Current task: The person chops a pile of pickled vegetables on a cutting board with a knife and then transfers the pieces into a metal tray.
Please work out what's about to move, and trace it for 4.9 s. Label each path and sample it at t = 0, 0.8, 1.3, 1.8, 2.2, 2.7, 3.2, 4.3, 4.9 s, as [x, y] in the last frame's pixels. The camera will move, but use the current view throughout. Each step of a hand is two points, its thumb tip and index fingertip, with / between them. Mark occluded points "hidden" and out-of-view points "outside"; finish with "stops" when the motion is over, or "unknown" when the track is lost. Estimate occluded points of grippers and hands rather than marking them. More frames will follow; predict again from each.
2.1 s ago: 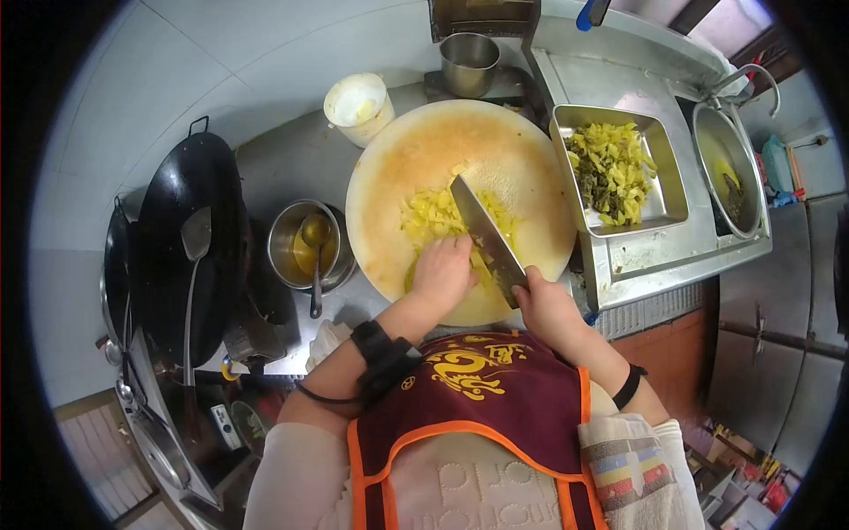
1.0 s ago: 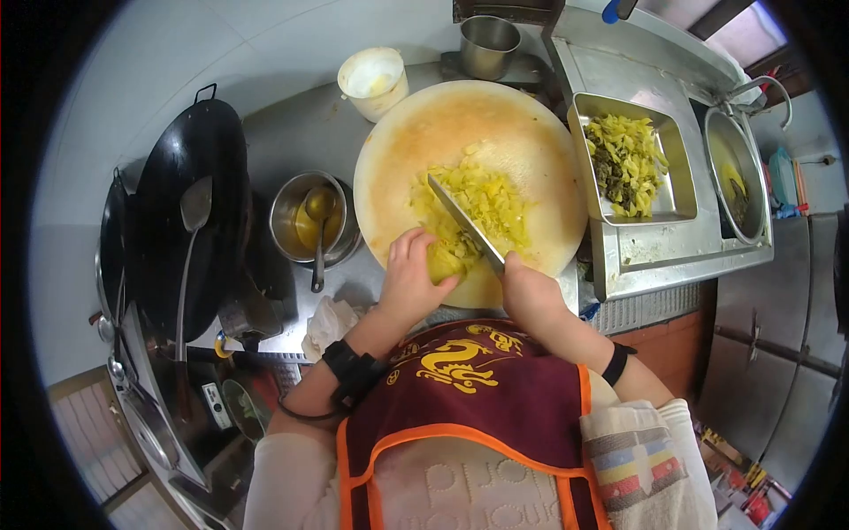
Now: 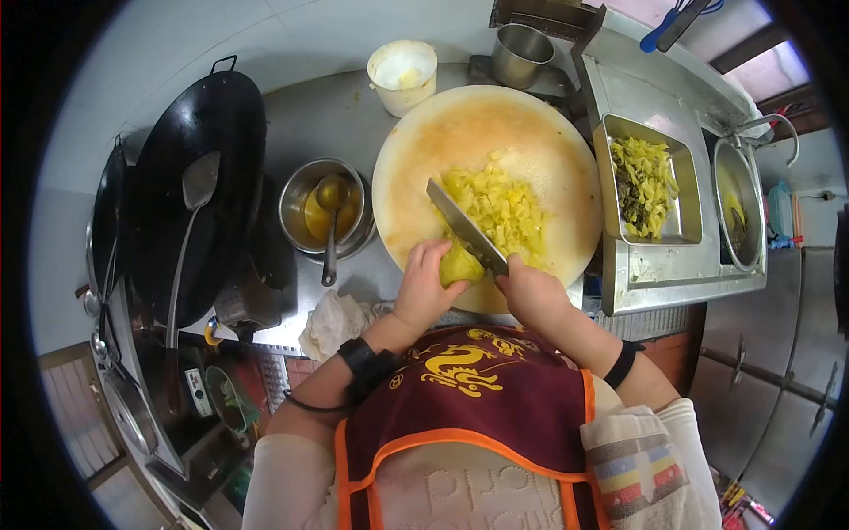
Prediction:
steel kitchen cleaver: [467, 228] [442, 232] [477, 219] [479, 222] [464, 224] [460, 231] [462, 228] [463, 243] [453, 242]
left hand: [462, 284]/[448, 245] [455, 281]/[452, 265] [455, 280]/[449, 265] [458, 279]/[452, 257] [454, 283]/[446, 257] [454, 282]/[446, 263] stops
right hand: [505, 283]/[516, 277] [496, 284]/[497, 279] [514, 284]/[526, 280] [518, 278]/[528, 275] [510, 277]/[521, 273] [501, 281]/[514, 276] [509, 285]/[521, 280] [506, 296]/[516, 293] [504, 294]/[511, 291]

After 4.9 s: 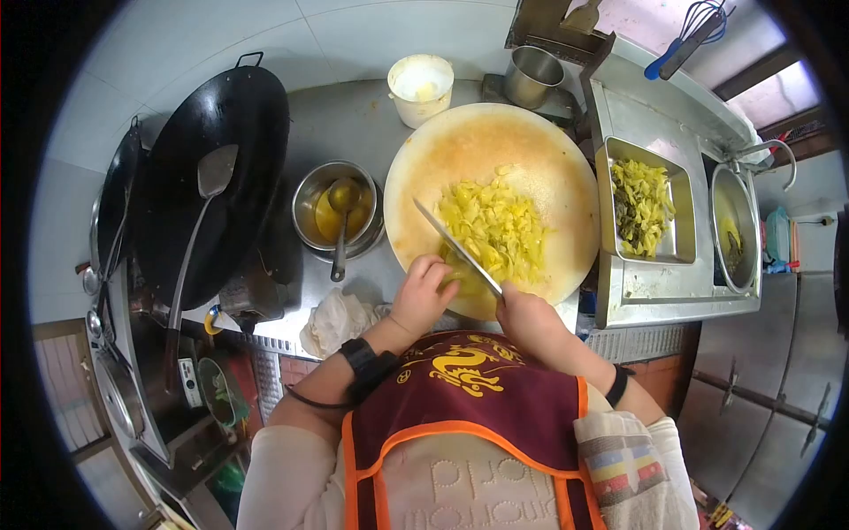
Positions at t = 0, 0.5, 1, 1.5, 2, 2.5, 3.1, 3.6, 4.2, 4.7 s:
steel kitchen cleaver: [459, 248] [464, 248] [478, 221] [470, 247] [467, 252] [501, 227] [457, 252] [466, 249] [549, 238] [593, 274]
left hand: [456, 285]/[448, 270] [458, 278]/[449, 271] [463, 289]/[457, 265] [465, 284]/[456, 257] [453, 285]/[447, 260] [458, 279]/[449, 260] [447, 283]/[443, 267] [457, 296]/[460, 267] [458, 276]/[449, 249] [531, 340]/[542, 333]
right hand: [503, 300]/[510, 297] [505, 299]/[516, 299] [516, 288]/[525, 287] [512, 302]/[519, 301] [502, 304]/[510, 302] [536, 290]/[544, 292] [494, 306]/[502, 305] [502, 301]/[511, 302] [572, 300]/[579, 304] [599, 332]/[604, 335]

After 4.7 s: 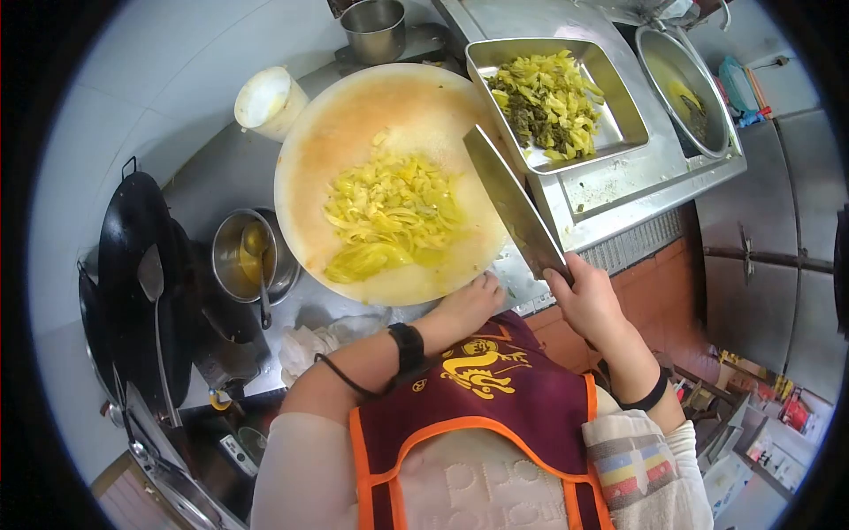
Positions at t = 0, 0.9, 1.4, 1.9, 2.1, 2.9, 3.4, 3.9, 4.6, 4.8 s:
steel kitchen cleaver: [515, 207] [370, 221] [344, 234] [352, 259] [346, 240] [330, 245] [353, 252] [349, 254] [346, 268] [334, 254]
left hand: [490, 300]/[500, 288] [373, 284]/[356, 261] [374, 286]/[349, 262] [362, 300]/[349, 282] [362, 294]/[348, 279] [359, 291]/[347, 283] [360, 283]/[354, 282] [360, 281]/[354, 280] [358, 287]/[348, 282] [358, 279]/[349, 278]
right hand: [549, 273]/[559, 271] [437, 284]/[440, 265] [420, 282]/[420, 270] [419, 289]/[423, 281] [418, 285]/[422, 277] [400, 284]/[410, 274] [423, 285]/[423, 278] [413, 284]/[418, 276] [406, 295]/[416, 286] [412, 294]/[411, 284]

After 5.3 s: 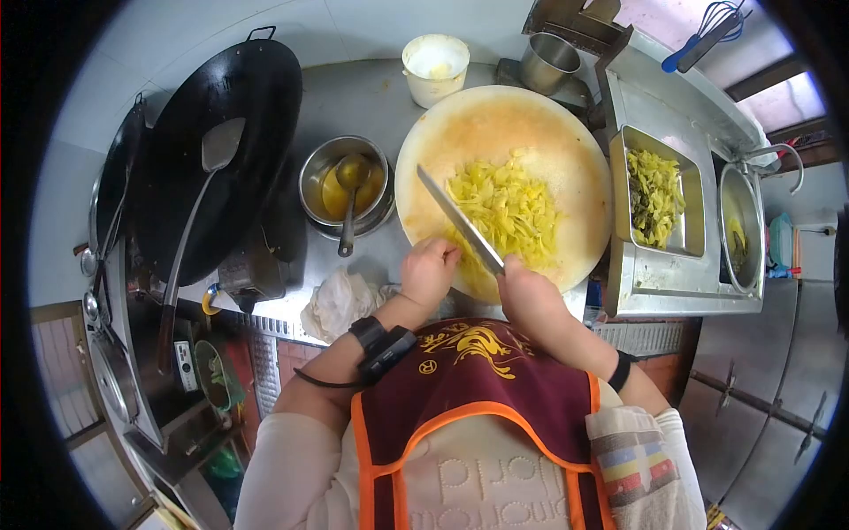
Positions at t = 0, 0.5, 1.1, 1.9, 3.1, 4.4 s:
steel kitchen cleaver: [460, 221] [473, 216] [472, 215] [458, 228] [457, 225] [582, 222]
left hand: [456, 252]/[450, 251] [462, 274]/[458, 247] [457, 270]/[449, 241] [441, 269]/[434, 246] [443, 262]/[438, 251] [522, 336]/[531, 331]
right hand: [503, 277]/[515, 275] [508, 268]/[519, 267] [507, 276]/[519, 274] [502, 284]/[510, 280] [510, 276]/[512, 271] [592, 279]/[601, 284]

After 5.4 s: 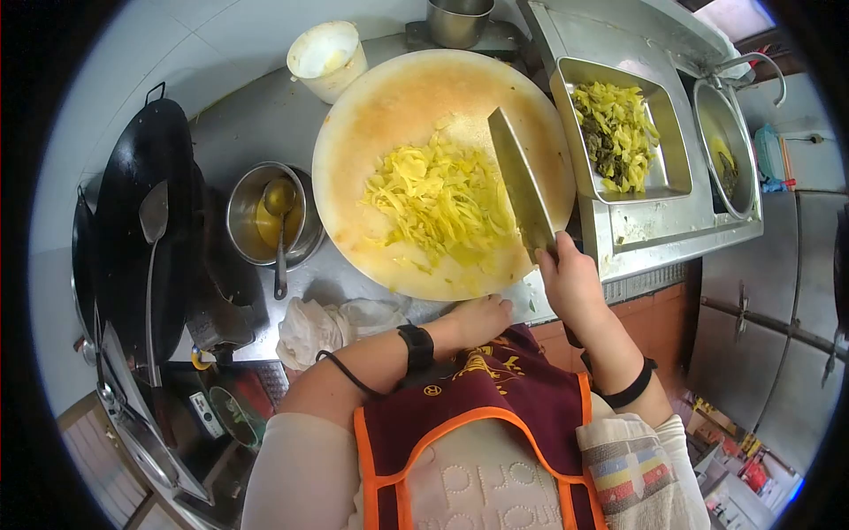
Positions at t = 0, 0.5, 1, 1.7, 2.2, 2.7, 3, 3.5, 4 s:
steel kitchen cleaver: [521, 187] [543, 207] [543, 207] [432, 281] [428, 239] [400, 252] [403, 252] [422, 244] [410, 224]
left hand: [498, 323]/[498, 319] [465, 271]/[466, 246] [465, 274]/[462, 249] [329, 236]/[324, 229] [401, 274]/[391, 251] [392, 270]/[385, 264] [394, 269]/[390, 264] [402, 260]/[397, 252] [399, 275]/[387, 261]
right hand: [541, 252]/[553, 250] [558, 272]/[570, 272] [561, 275]/[573, 274] [507, 308]/[512, 301] [490, 290]/[501, 286] [464, 294]/[472, 287] [465, 293]/[477, 285] [473, 289]/[489, 283] [464, 280]/[481, 275]

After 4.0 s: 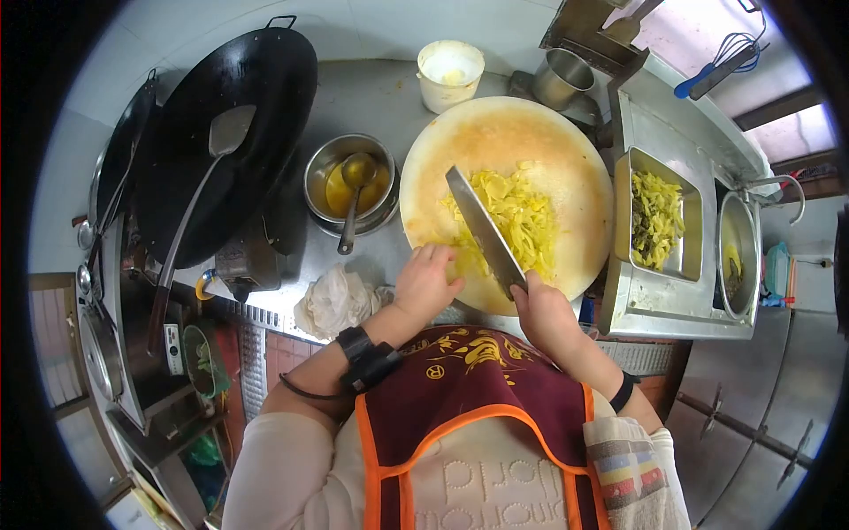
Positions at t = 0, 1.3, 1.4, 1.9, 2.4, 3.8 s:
steel kitchen cleaver: [486, 233] [575, 234] [569, 237] [488, 243] [472, 240] [530, 225]
left hand: [456, 273]/[452, 258] [496, 213]/[497, 196] [491, 222]/[489, 208] [452, 263]/[446, 253] [452, 265]/[449, 257] [473, 240]/[466, 234]
right hand: [515, 293]/[528, 293] [580, 295]/[586, 299] [578, 297]/[584, 302] [524, 298]/[536, 300] [509, 293]/[522, 292] [556, 283]/[566, 288]

